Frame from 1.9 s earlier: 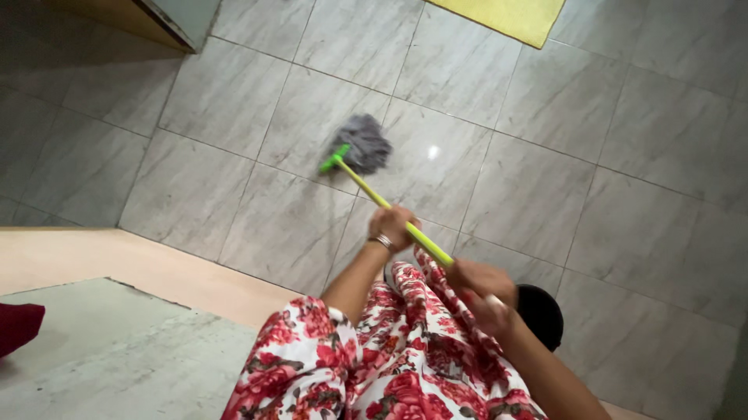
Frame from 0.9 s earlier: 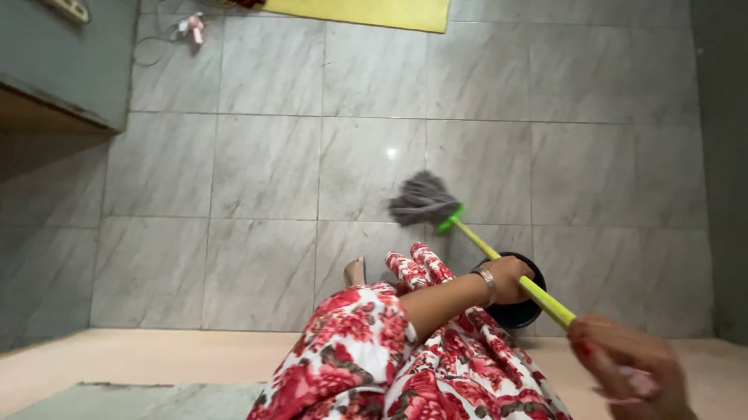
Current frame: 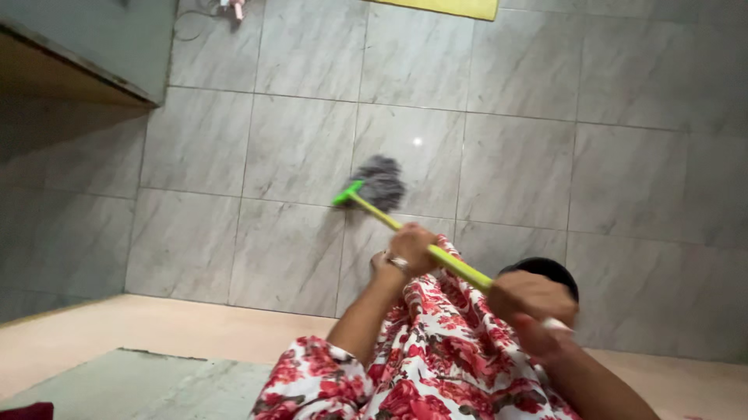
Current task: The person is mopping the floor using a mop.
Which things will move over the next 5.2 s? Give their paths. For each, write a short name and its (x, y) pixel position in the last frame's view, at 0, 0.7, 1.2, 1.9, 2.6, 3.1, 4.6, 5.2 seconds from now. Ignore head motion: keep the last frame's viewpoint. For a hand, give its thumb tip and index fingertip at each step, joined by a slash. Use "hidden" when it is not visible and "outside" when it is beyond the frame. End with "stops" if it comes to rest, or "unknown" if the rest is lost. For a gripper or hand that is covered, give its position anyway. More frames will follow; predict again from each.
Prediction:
grey string mop with yellow-green handle: (383, 217) (372, 229) (559, 269) (425, 250) (323, 221) (515, 240) (305, 237) (516, 253)
left hand: (446, 244)/(433, 252) (430, 248)/(425, 250) (587, 318)/(572, 315) (479, 289)/(473, 283) (373, 229)/(367, 234) (550, 283)/(544, 277) (363, 231)/(355, 241) (580, 274)/(558, 279)
right hand: (521, 316)/(522, 328) (511, 282)/(487, 288) (619, 388)/(623, 399) (562, 401)/(562, 406) (417, 277)/(415, 276) (632, 356)/(626, 373) (400, 264)/(394, 275) (655, 330)/(634, 348)

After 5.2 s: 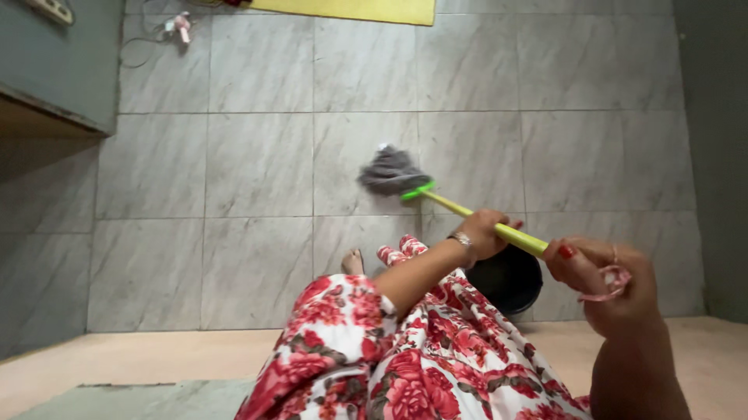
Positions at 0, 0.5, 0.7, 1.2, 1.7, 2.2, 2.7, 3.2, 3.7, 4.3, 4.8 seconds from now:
grey string mop with yellow-green handle: (456, 208) (493, 212) (450, 223) (272, 222) (272, 214) (446, 204) (484, 216) (340, 217) (236, 225) (416, 224) (492, 222)
left hand: (524, 225)/(506, 234) (545, 246)/(527, 249) (522, 245)/(511, 249) (343, 222)/(338, 232) (338, 213)/(334, 220) (512, 236)/(497, 244) (536, 268)/(531, 265) (411, 236)/(414, 238) (310, 225)/(304, 235) (489, 255)/(477, 262) (532, 276)/(532, 269)
right hand: (570, 249)/(556, 272) (564, 263)/(556, 281) (603, 272)/(591, 295) (367, 249)/(371, 260) (359, 238)/(355, 250) (535, 277)/(533, 294) (637, 333)/(598, 338) (505, 272)/(489, 282) (330, 239)/(346, 261) (582, 301)/(584, 338) (563, 312)/(565, 312)

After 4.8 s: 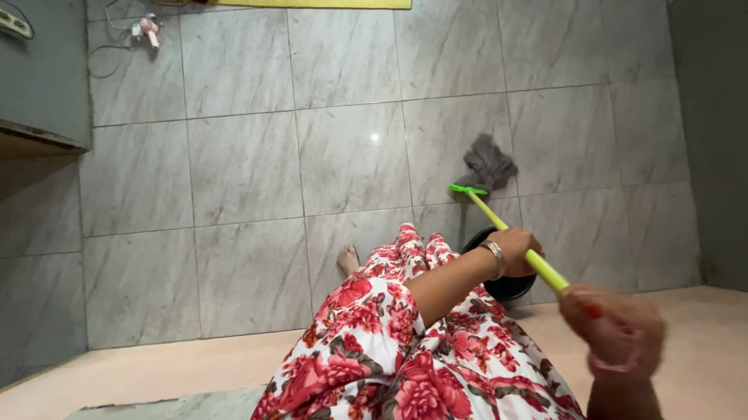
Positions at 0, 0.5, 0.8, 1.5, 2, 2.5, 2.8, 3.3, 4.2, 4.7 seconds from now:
grey string mop with yellow-green handle: (493, 217) (366, 230) (280, 226) (428, 198) (510, 192) (410, 217) (285, 225) (273, 235) (519, 215) (477, 221)
left hand: (537, 269)/(537, 262) (445, 255)/(443, 253) (344, 231)/(341, 233) (489, 226)/(478, 231) (547, 230)/(531, 230) (491, 236)/(492, 232) (357, 212)/(349, 224) (338, 225)/(327, 236) (570, 250)/(561, 240) (555, 245)/(545, 244)
right hand: (575, 314)/(576, 312) (585, 295)/(557, 294) (391, 237)/(404, 257) (565, 275)/(566, 302) (551, 261)/(559, 283) (688, 267)/(633, 264) (426, 230)/(395, 221) (417, 242)/(392, 202) (641, 236)/(646, 264) outside/(715, 287)

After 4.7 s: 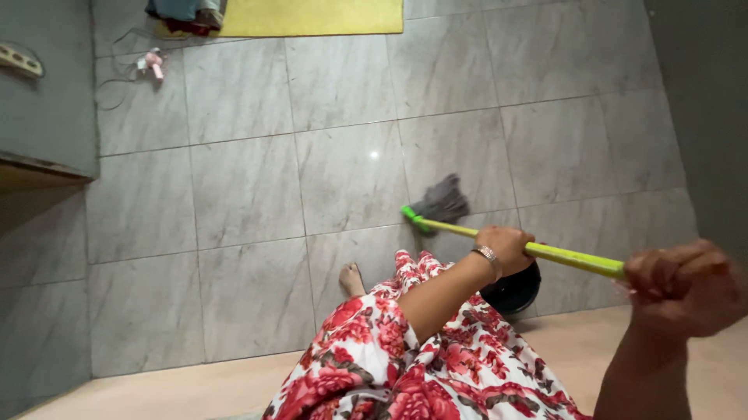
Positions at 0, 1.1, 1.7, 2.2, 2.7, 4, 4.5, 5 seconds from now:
grey string mop with yellow-green handle: (458, 230) (310, 253) (506, 223) (437, 258) (249, 275) (494, 240) (334, 277) (223, 280)
left hand: (538, 252)/(528, 251) (390, 243)/(382, 258) (543, 260)/(528, 257) (518, 286)/(499, 279) (319, 264)/(312, 271) (513, 278)/(506, 271) (416, 289)/(409, 287) (304, 269)/(296, 276)
right hand: (725, 262)/(684, 286) (435, 271)/(452, 299) (532, 311)/(539, 329) (655, 313)/(638, 339) (348, 273)/(355, 288) (491, 336)/(497, 329) (442, 371)/(459, 370) (314, 303)/(320, 314)

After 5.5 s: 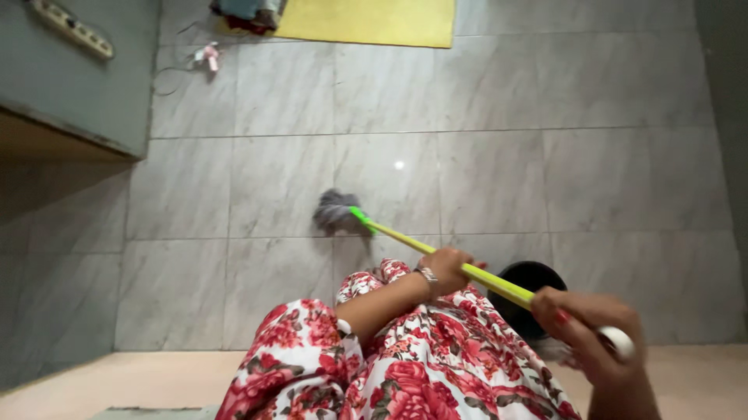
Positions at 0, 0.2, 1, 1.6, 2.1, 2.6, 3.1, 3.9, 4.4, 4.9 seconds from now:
grey string mop with yellow-green handle: (411, 243) (494, 246) (420, 249) (249, 256) (382, 242) (570, 217) (546, 229) (288, 229) (322, 233) (505, 215)
left hand: (485, 265)/(469, 274) (564, 287)/(544, 291) (491, 274)/(485, 271) (317, 256)/(310, 261) (449, 254)/(443, 259) (587, 265)/(572, 265) (580, 282)/(574, 277) (348, 227)/(345, 234) (382, 225)/(382, 233) (561, 248)/(552, 252)
right hand: (566, 318)/(549, 311) (638, 352)/(631, 356) (568, 323)/(589, 335) (328, 300)/(342, 305) (535, 302)/(513, 302) (662, 359)/(647, 355) (690, 342)/(674, 353) (393, 244)/(403, 260) (459, 234)/(443, 238) (706, 313)/(686, 331)

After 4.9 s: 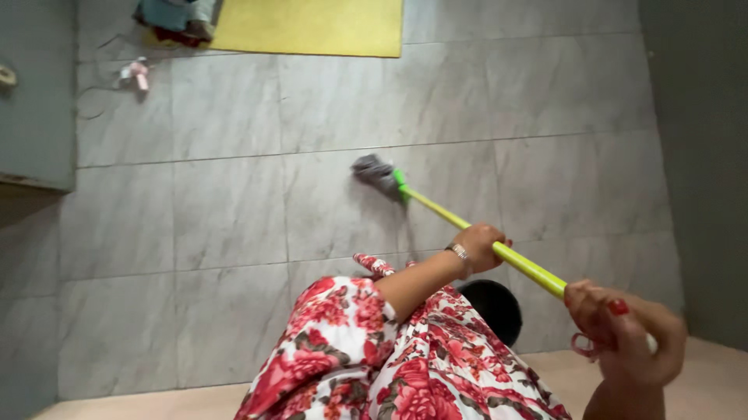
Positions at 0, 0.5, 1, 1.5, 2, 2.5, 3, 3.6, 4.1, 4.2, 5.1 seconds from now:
grey string mop with yellow-green handle: (449, 216) (509, 210) (375, 217) (202, 223) (276, 214) (535, 193) (572, 184) (357, 205) (201, 188) (203, 189) (448, 145)
left hand: (510, 246)/(502, 251) (539, 255)/(526, 249) (465, 235)/(450, 240) (279, 213)/(275, 218) (363, 209)/(360, 223) (646, 266)/(612, 265) (644, 267)/(622, 250) (434, 232)/(437, 229) (279, 185)/(279, 191) (278, 178)/(279, 189) (483, 181)/(481, 186)
right hand: (625, 307)/(610, 326) (549, 312)/(545, 318) (546, 308)/(553, 320) (305, 244)/(300, 251) (444, 259)/(421, 257) (706, 336)/(685, 315) (692, 351)/(704, 348) (550, 294)/(536, 300) (305, 213)/(318, 226) (302, 215)/(314, 226) (555, 286)/(553, 297)

